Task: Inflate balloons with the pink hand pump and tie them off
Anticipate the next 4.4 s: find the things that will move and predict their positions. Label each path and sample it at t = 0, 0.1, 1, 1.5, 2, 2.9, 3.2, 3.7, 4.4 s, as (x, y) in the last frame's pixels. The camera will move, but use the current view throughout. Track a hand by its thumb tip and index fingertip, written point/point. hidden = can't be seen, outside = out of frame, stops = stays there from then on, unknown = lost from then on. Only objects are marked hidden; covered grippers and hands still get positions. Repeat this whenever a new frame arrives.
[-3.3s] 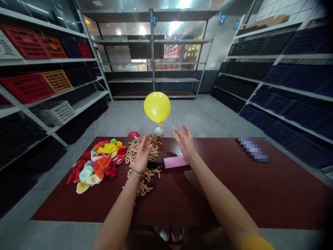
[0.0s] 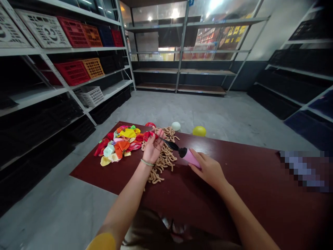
red printed balloon: (148, 135) (149, 136) (154, 136) (152, 132) (146, 127) (137, 124) (122, 119) stops
left hand: (155, 133)/(157, 130) (155, 133)/(157, 131) (163, 135)/(165, 135) (154, 125)/(160, 130) (163, 134)/(168, 139) (157, 131)/(156, 136) (143, 125)/(142, 131) unknown
right hand: (192, 163)/(191, 148) (190, 164)/(188, 149) (186, 164)/(188, 150) (189, 162)/(191, 150) (188, 165)/(189, 156) (191, 164)/(194, 156) (191, 164)/(192, 156) (195, 163)/(197, 155) (196, 162)/(198, 155)

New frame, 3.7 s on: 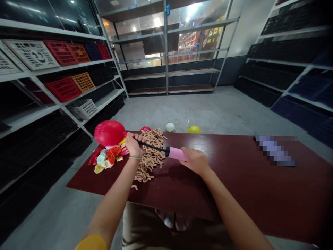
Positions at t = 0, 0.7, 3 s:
red printed balloon: (108, 128) (109, 129) (133, 128)

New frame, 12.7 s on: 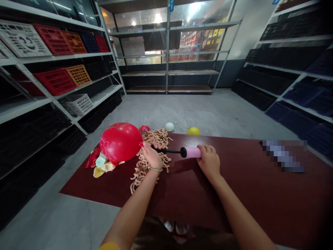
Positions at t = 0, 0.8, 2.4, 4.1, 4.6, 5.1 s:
red printed balloon: (121, 142) (112, 141) (141, 113) (132, 125) (127, 125) (125, 125)
pink hand pump: (189, 152) (180, 155) (182, 153) (180, 155) stops
left hand: (146, 141)/(152, 146) (146, 139)/(154, 147) (159, 128)/(164, 137) (158, 129)/(162, 136) (141, 127)/(146, 131) unknown
right hand: (200, 155)/(197, 147) (190, 158)/(187, 150) (192, 160)/(189, 151) (186, 164)/(184, 151) (185, 165)/(181, 152) (183, 164)/(184, 150)

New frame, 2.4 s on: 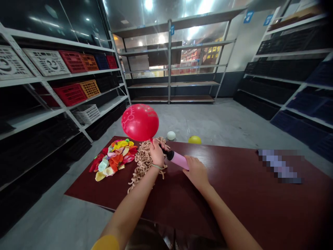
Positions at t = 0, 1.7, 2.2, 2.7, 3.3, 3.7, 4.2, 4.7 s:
red printed balloon: (140, 122) (132, 133) (127, 133) (126, 132) (124, 132) (154, 130) (170, 137) (175, 138)
pink hand pump: (177, 159) (174, 161) (171, 162) (172, 161) (171, 165) (170, 167) stops
left hand: (155, 136)/(159, 144) (155, 136)/(158, 143) (140, 134)/(144, 139) unknown
right hand: (187, 167)/(185, 158) (182, 171)/(179, 158) (180, 171)/(176, 159) (178, 170)/(179, 157) (179, 170)/(176, 160) (179, 169)/(175, 161) (174, 160)/(162, 154) (164, 153)/(159, 150)

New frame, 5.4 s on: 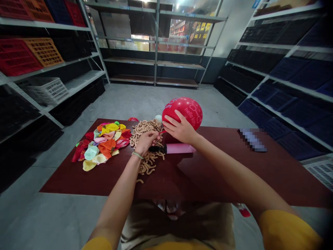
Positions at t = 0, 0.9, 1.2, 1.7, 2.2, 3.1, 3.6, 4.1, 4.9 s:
red printed balloon: (183, 115) (168, 117) (164, 113) (168, 116) (181, 129) (170, 119) (169, 117) (169, 118) (160, 115)
short beige tie cord: hidden hidden hidden (163, 136) (164, 115) (158, 127) (156, 129) (158, 130) (163, 129)
left hand: (160, 133)/(159, 137) (149, 129)/(149, 129) (147, 128)/(147, 129) (151, 129)/(152, 130) (159, 133)/(160, 133) (155, 129)/(156, 130) (154, 129)/(154, 131) (156, 130)/(155, 132) (156, 133)/(157, 128)
right hand: (169, 130)/(162, 130) (158, 142)/(158, 143) (156, 140)/(156, 142) (166, 130)/(166, 131) (165, 106)/(163, 108) (160, 125)/(159, 126) (162, 134)/(157, 134) (162, 138)/(158, 138) (170, 127)/(168, 131)

